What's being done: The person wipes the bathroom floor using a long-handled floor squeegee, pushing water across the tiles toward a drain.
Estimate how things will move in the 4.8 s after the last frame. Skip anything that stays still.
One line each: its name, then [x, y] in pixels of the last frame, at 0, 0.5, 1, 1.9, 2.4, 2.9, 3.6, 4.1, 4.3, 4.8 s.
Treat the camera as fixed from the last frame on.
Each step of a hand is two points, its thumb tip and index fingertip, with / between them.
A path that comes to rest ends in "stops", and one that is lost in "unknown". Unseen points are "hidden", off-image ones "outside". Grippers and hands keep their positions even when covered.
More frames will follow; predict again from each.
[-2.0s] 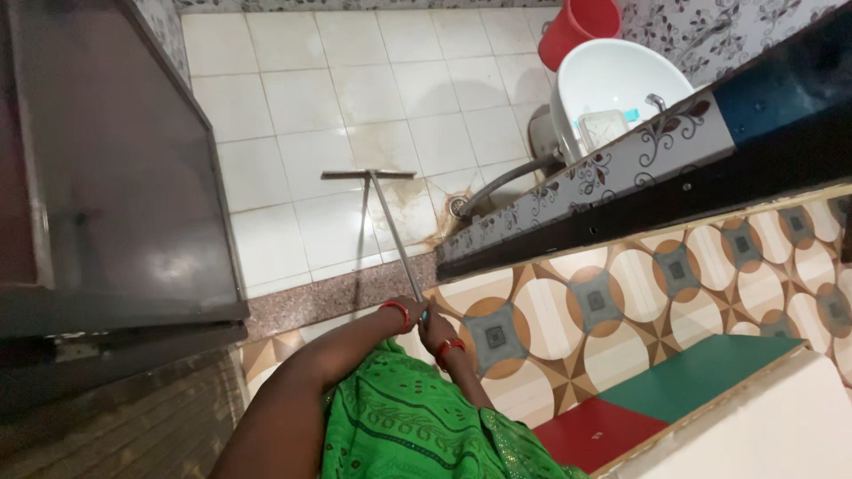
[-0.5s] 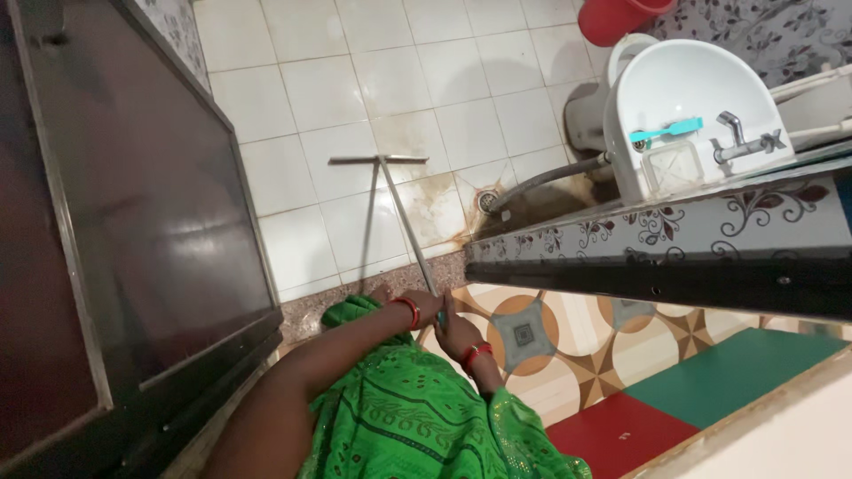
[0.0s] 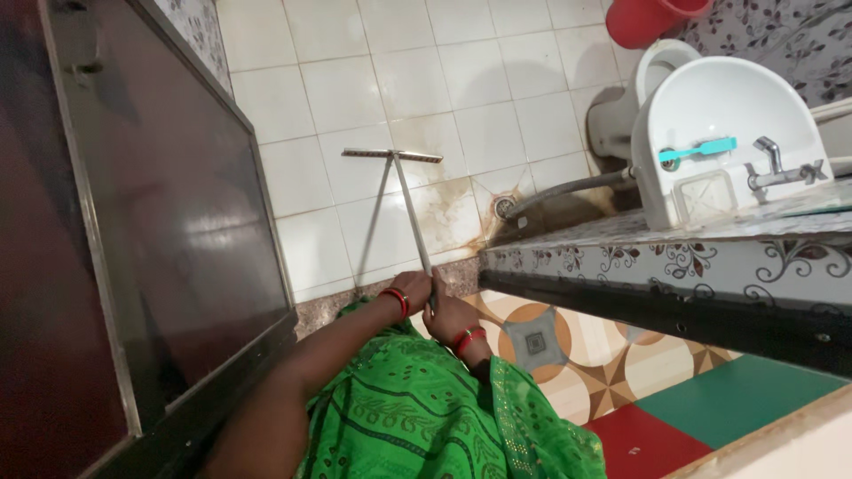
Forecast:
long-handled metal floor squeegee: [414, 224] [398, 188] [386, 163] [378, 160] [367, 137] [357, 124] [371, 80] [376, 76] [396, 64] [413, 86]
left hand: [425, 296]/[421, 296] [405, 261]/[405, 262] [387, 225]/[385, 221] [376, 215]/[383, 210] [353, 201]/[354, 192] [313, 216]/[316, 210] [341, 138]/[349, 130] [362, 145]/[368, 127] [370, 149]/[382, 129] [415, 172]/[428, 168]
right hand: [427, 307]/[442, 265] [401, 276]/[400, 233] [368, 240]/[369, 192] [349, 233]/[325, 212] [323, 208]/[303, 189] [301, 215]/[284, 203] [321, 164]/[309, 138] [329, 157]/[311, 114] [361, 155]/[351, 105] [415, 194]/[418, 148]

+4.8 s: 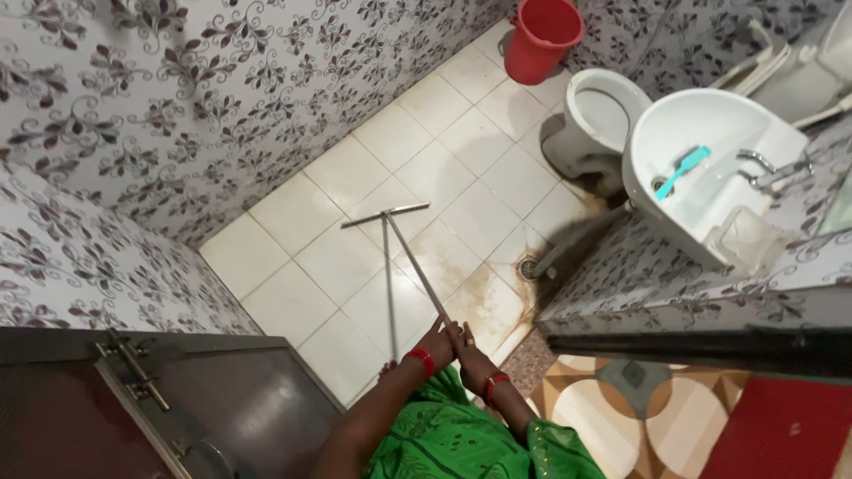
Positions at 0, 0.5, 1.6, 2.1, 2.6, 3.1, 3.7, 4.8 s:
long-handled metal floor squeegee: [418, 270] [424, 273] [400, 259] [395, 252] [394, 256] [399, 273] [418, 280] [425, 277]
left hand: [461, 345]/[468, 332] [479, 344]/[476, 336] [445, 334]/[441, 301] [432, 323]/[437, 301] [439, 319]/[442, 312] [451, 332]/[449, 316] [470, 333]/[460, 311] [451, 329]/[439, 311]
right hand: [471, 365]/[452, 323] [487, 356]/[476, 315] [448, 334]/[446, 292] [431, 326]/[440, 283] [448, 336]/[446, 294] [468, 347]/[460, 303] [486, 356]/[480, 311] [441, 369]/[459, 330]

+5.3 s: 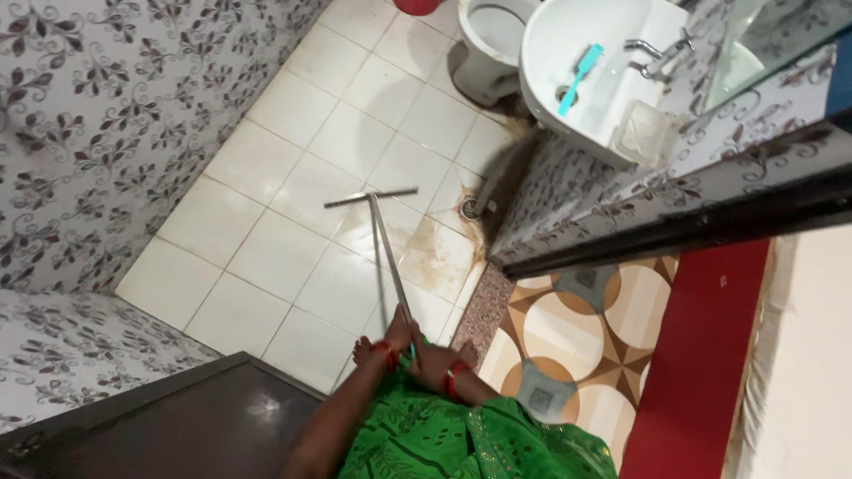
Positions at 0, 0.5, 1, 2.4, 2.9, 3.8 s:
long-handled metal floor squeegee: [391, 266] [411, 301] [412, 262] [426, 226] [430, 199] [422, 170]
left hand: [417, 314]/[404, 296] [422, 351]/[408, 321] [418, 315]/[423, 321] [423, 266]/[425, 269] [445, 247]/[442, 249] [445, 242]/[447, 233]
right hand: [412, 367]/[419, 321] [409, 406]/[422, 352] [410, 354]/[430, 312] [420, 304]/[425, 273] [431, 273]/[432, 242] [442, 240]/[440, 238]

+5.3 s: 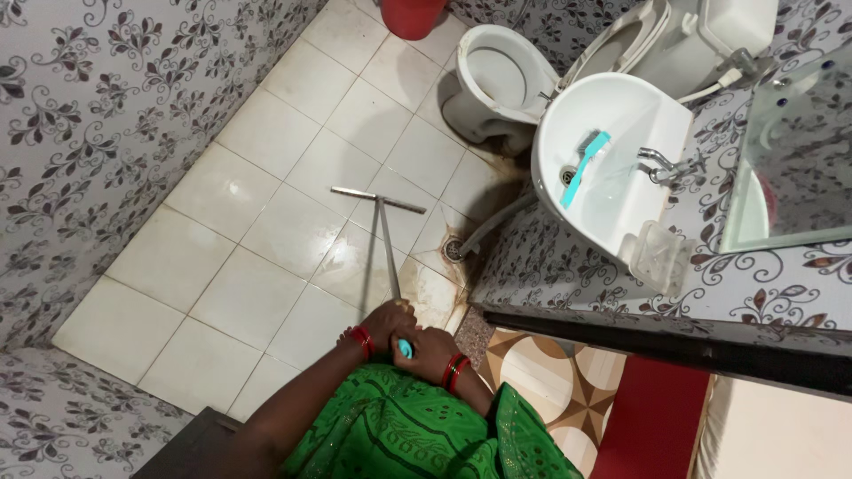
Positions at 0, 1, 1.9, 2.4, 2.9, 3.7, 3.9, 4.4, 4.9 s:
long-handled metal floor squeegee: [390, 261] [381, 218] [370, 249] [372, 217] [352, 246] [335, 235] [334, 233] [320, 247] [325, 283]
left hand: [418, 332]/[408, 334] [410, 293]/[412, 287] [407, 321]/[406, 316] [410, 293]/[413, 285] [401, 320]/[398, 314] [388, 299]/[385, 294] [389, 288]/[383, 291] [378, 305]/[376, 305] [398, 332]/[397, 321]
right hand: [396, 352]/[397, 343] [400, 300]/[406, 296] [398, 336]/[397, 328] [401, 303]/[402, 295] [398, 343]/[390, 333] [384, 323]/[379, 314] [377, 318]/[375, 309] [380, 333]/[372, 326] [393, 365]/[389, 356]

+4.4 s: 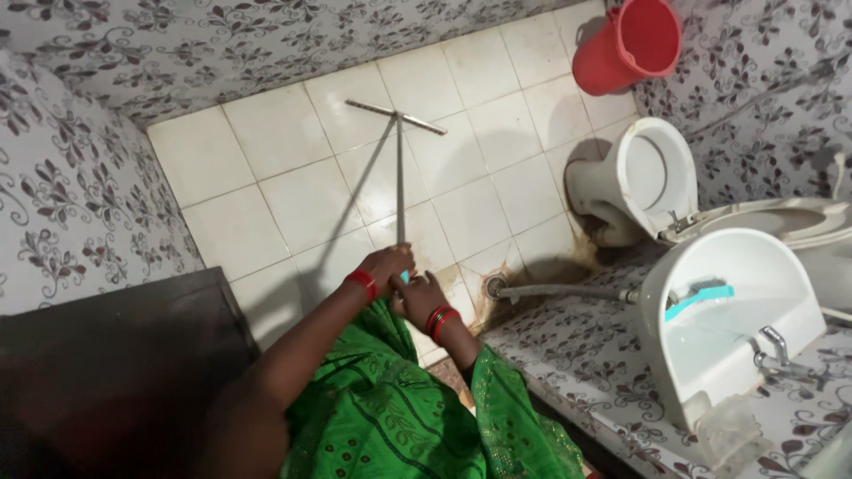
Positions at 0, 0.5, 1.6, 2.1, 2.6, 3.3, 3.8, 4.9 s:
long-handled metal floor squeegee: [401, 189] [380, 222] [333, 265] [325, 272] [320, 275] [303, 255] [271, 210] [281, 247]
left hand: [408, 274]/[405, 272] [399, 308]/[406, 298] [346, 346]/[352, 325] [335, 351]/[348, 328] [330, 352]/[341, 331] [306, 331]/[322, 312] [275, 302]/[290, 284] [297, 331]/[307, 311]
right hand: [398, 299]/[394, 288] [395, 335]/[394, 324] [341, 357]/[340, 349] [332, 360]/[335, 350] [332, 363]/[330, 355] [312, 341]/[307, 338] [278, 317]/[271, 309] [297, 351]/[296, 348]

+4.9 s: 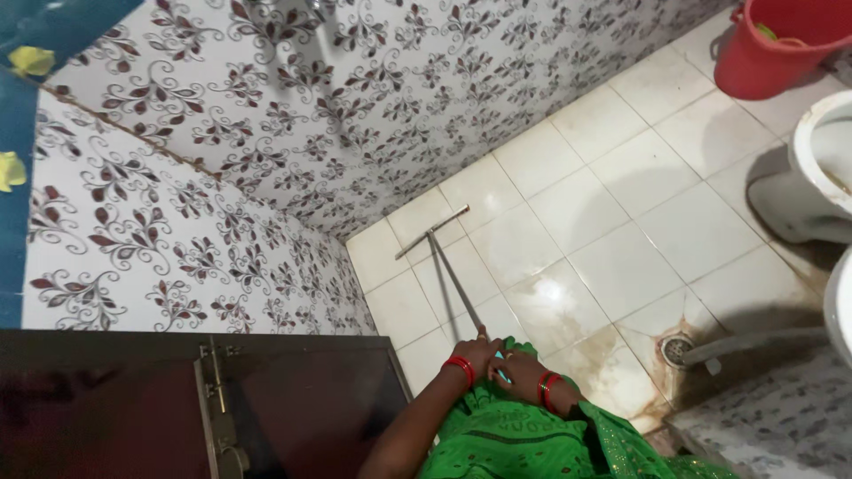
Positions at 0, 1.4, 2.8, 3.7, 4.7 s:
long-handled metal floor squeegee: [459, 290] [467, 285] [459, 300] [460, 301] [456, 309]
left hand: [493, 365]/[498, 345] [506, 362]/[512, 346] [488, 369]/[487, 363] [486, 383]/[490, 372] [483, 384]/[485, 380]
right hand: [497, 380]/[496, 378] [516, 378]/[511, 377] [489, 403]/[482, 383] [491, 417]/[482, 393] [482, 426]/[477, 396]

